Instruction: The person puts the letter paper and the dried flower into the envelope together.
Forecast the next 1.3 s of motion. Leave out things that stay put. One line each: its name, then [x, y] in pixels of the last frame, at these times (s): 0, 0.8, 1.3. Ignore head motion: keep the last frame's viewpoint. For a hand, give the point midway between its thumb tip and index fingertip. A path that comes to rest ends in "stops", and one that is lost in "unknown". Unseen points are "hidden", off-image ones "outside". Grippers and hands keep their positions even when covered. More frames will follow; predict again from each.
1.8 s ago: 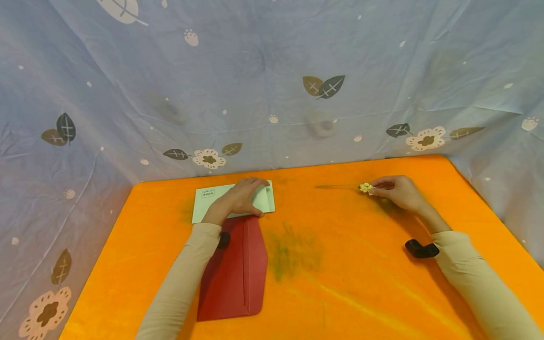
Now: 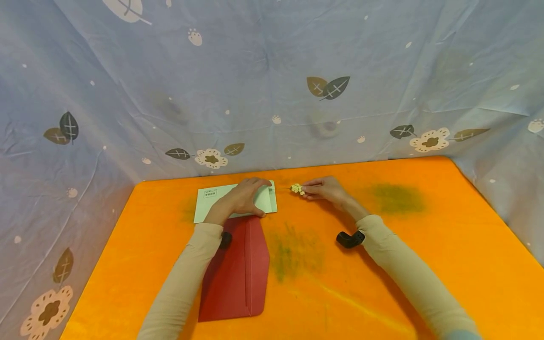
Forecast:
yellow dried flower: [288, 189] [276, 192] [272, 194]
right hand: [304, 187] [285, 190] [276, 189]

